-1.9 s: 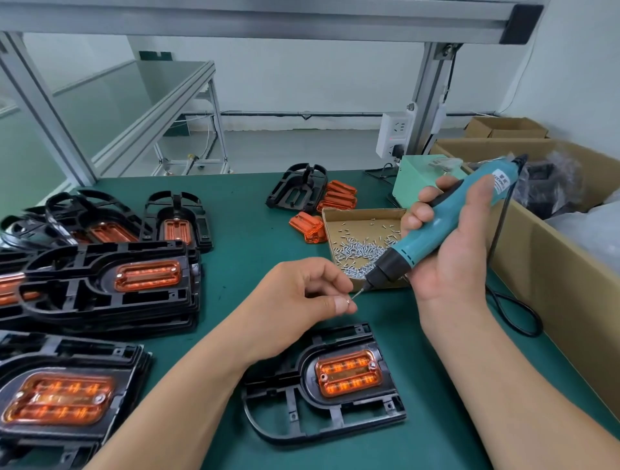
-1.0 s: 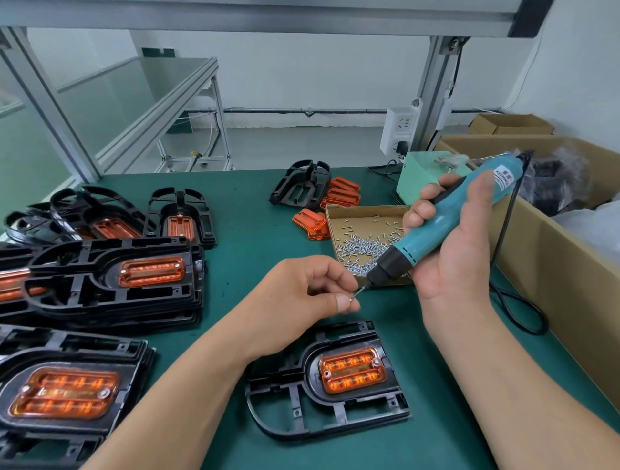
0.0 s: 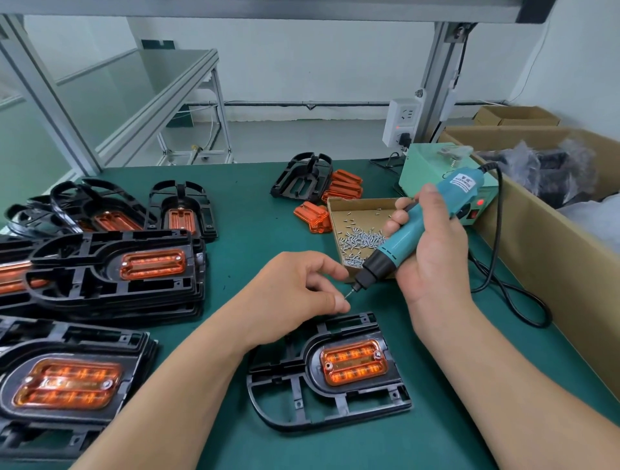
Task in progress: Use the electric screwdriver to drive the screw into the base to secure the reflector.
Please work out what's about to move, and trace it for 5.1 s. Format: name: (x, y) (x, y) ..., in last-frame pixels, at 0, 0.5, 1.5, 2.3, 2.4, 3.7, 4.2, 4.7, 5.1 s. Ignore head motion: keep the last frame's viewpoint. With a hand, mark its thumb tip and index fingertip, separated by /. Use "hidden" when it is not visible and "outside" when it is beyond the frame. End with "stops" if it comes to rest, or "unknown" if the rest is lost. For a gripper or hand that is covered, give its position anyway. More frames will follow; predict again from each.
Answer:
teal electric screwdriver: (422, 225) (423, 221) (407, 224) (396, 224) (394, 225) (410, 219) (449, 216) stops
black base with fitted orange reflector: (329, 374) (329, 374) (329, 374) (329, 374) (329, 374) (329, 374) (334, 370) (305, 331) (152, 263)
small silver screw: (345, 298) (346, 296) (334, 344) (330, 361) (329, 363) (328, 365) hidden hidden hidden
left hand: (345, 302)/(347, 278) (340, 294)/(345, 274) (326, 334)/(334, 315) (330, 351)/(333, 321) (331, 351)/(333, 319) (329, 347)/(336, 329) (373, 405)/(368, 289) (337, 364)/(346, 276) (187, 301)/(206, 188)
right hand: (421, 187)/(416, 195) (422, 185)/(416, 193) (395, 190)/(387, 194) (374, 209)/(354, 207) (368, 217)/(348, 210) (413, 202)/(342, 177) (478, 168)/(445, 175) (469, 171)/(439, 179) (467, 171)/(440, 181)

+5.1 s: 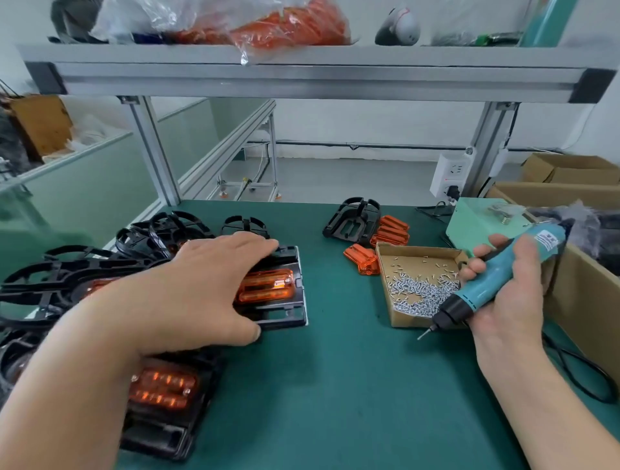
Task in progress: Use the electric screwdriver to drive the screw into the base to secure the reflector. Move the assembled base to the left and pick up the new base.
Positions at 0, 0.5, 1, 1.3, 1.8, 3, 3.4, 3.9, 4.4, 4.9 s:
black base with fitted orange reflector: (234, 291) (192, 287) (220, 293) (209, 277) (176, 259) (220, 241) (233, 242) stops
black plastic base: (353, 221) (353, 221) (353, 221) (353, 221) (353, 221) (353, 221) (353, 221) (357, 219) (352, 199) (356, 306)
left hand: (264, 328)/(285, 233) (205, 318)/(236, 242) (210, 320)/(237, 248) (198, 302)/(226, 242) (170, 280)/(180, 239) (235, 244)/(228, 222) (359, 225)/(344, 234) (328, 222)/(332, 224) (329, 214)/(327, 207) (340, 318)/(343, 301)
right hand: (520, 234)/(492, 240) (514, 233)/(488, 239) (514, 233)/(488, 237) (513, 233)/(487, 238) (507, 234)/(482, 239) (509, 232)/(484, 237) (504, 233)/(480, 238) (502, 236)/(478, 239) (505, 235)/(480, 239) (507, 235)/(483, 239)

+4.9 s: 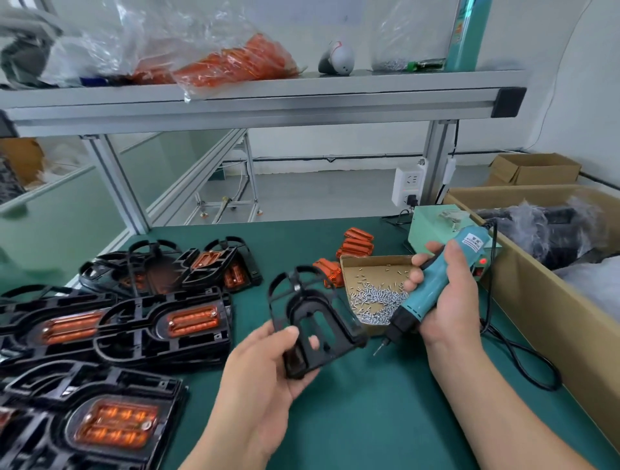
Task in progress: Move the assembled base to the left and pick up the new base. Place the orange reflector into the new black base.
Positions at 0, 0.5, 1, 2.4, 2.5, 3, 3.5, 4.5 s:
black plastic base: (315, 322) (318, 397) (338, 413) stops
orange reflector: (327, 268) (327, 268) (327, 268) (320, 276) (324, 293) (357, 331) (358, 340) (361, 368)
left hand: (298, 335)/(302, 318) (333, 416)/(351, 420) unknown

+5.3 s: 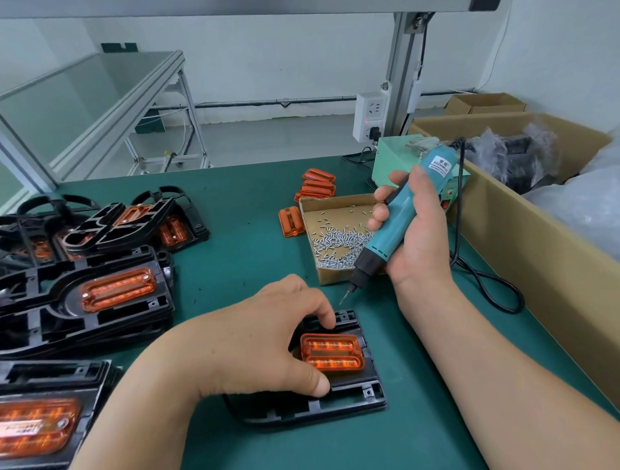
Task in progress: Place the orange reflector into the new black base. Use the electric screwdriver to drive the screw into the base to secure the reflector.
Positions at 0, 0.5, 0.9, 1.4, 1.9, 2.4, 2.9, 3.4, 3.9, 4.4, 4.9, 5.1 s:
teal electric screwdriver: (403, 214) (404, 215) (427, 210) (419, 212) (417, 214) (418, 213) (417, 213) (415, 214) (416, 214) (410, 213) (418, 207) (415, 209)
orange reflector: (331, 353) (332, 360) (331, 372) stops
small silver screw: hidden hidden hidden hidden hidden hidden hidden hidden hidden (323, 277) (335, 290) (335, 293)
left hand: (331, 386)/(336, 324) (333, 345)/(331, 315) (339, 349)/(336, 313) (337, 249)/(332, 245) (331, 243)/(327, 249) (323, 241)/(326, 246) (321, 247)/(325, 251) (330, 239)/(322, 245) (310, 245)/(314, 247) (319, 281)/(322, 274) (330, 296)/(328, 287) (334, 297)/(330, 288)
right hand: (409, 171)/(391, 180) (409, 172)/(390, 181) (443, 164)/(423, 173) (430, 169)/(411, 177) (428, 169)/(408, 178) (427, 169)/(408, 177) (424, 170)/(407, 178) (423, 171)/(406, 178) (421, 169)/(406, 176) (424, 168)/(401, 175) (441, 162)/(414, 170) (433, 163)/(407, 172)

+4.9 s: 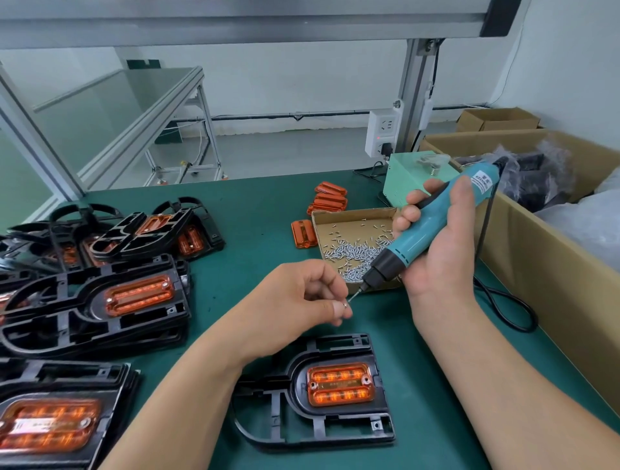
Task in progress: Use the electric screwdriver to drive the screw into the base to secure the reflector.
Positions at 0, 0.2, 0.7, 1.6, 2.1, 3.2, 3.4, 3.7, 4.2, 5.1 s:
teal electric screwdriver: (429, 224) (426, 225) (413, 222) (422, 225) stops
small silver screw: (346, 303) (346, 306) (343, 311) (333, 301) (326, 288) (335, 304) stops
left hand: (340, 308)/(339, 300) (345, 310)/(341, 301) (339, 319)/(341, 307) (322, 303)/(332, 303) (320, 288)/(322, 289) (327, 309)/(334, 299) stops
right hand: (452, 181)/(425, 188) (444, 182)/(418, 189) (425, 177)/(403, 188) (437, 181)/(416, 192) (431, 183)/(413, 193) (442, 180)/(419, 193) (437, 181)/(415, 192) stops

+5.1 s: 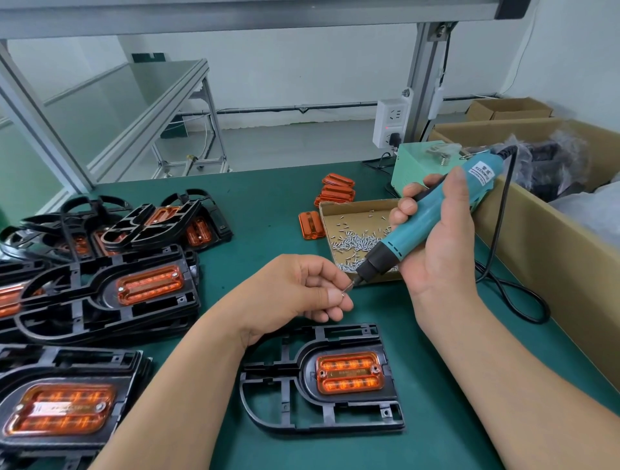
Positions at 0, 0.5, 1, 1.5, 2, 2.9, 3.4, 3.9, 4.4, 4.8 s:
teal electric screwdriver: (430, 214) (431, 214) (431, 213) (426, 212) (426, 224) (455, 226) (448, 228) (441, 233) (409, 230) (401, 239)
small silver screw: (344, 294) (343, 291) (343, 283) (348, 286) (358, 298) (381, 354) (379, 365) (376, 372) (375, 378) (372, 380)
left hand: (336, 298)/(342, 288) (335, 296)/(342, 288) (339, 291)/(341, 279) (343, 291)/(343, 280) (352, 300)/(353, 288) (347, 310)/(346, 310) (351, 367)/(352, 323) (354, 367)/(349, 323) (355, 367)/(350, 321) (355, 366)/(350, 314)
right hand: (447, 170)/(425, 184) (447, 170)/(425, 183) (448, 170)/(427, 185) (428, 173)/(419, 181) (432, 182)/(418, 195) (444, 192)/(431, 197) (428, 198)/(416, 203) (419, 210)/(399, 210) (365, 236)/(355, 221) (355, 255)/(344, 233)

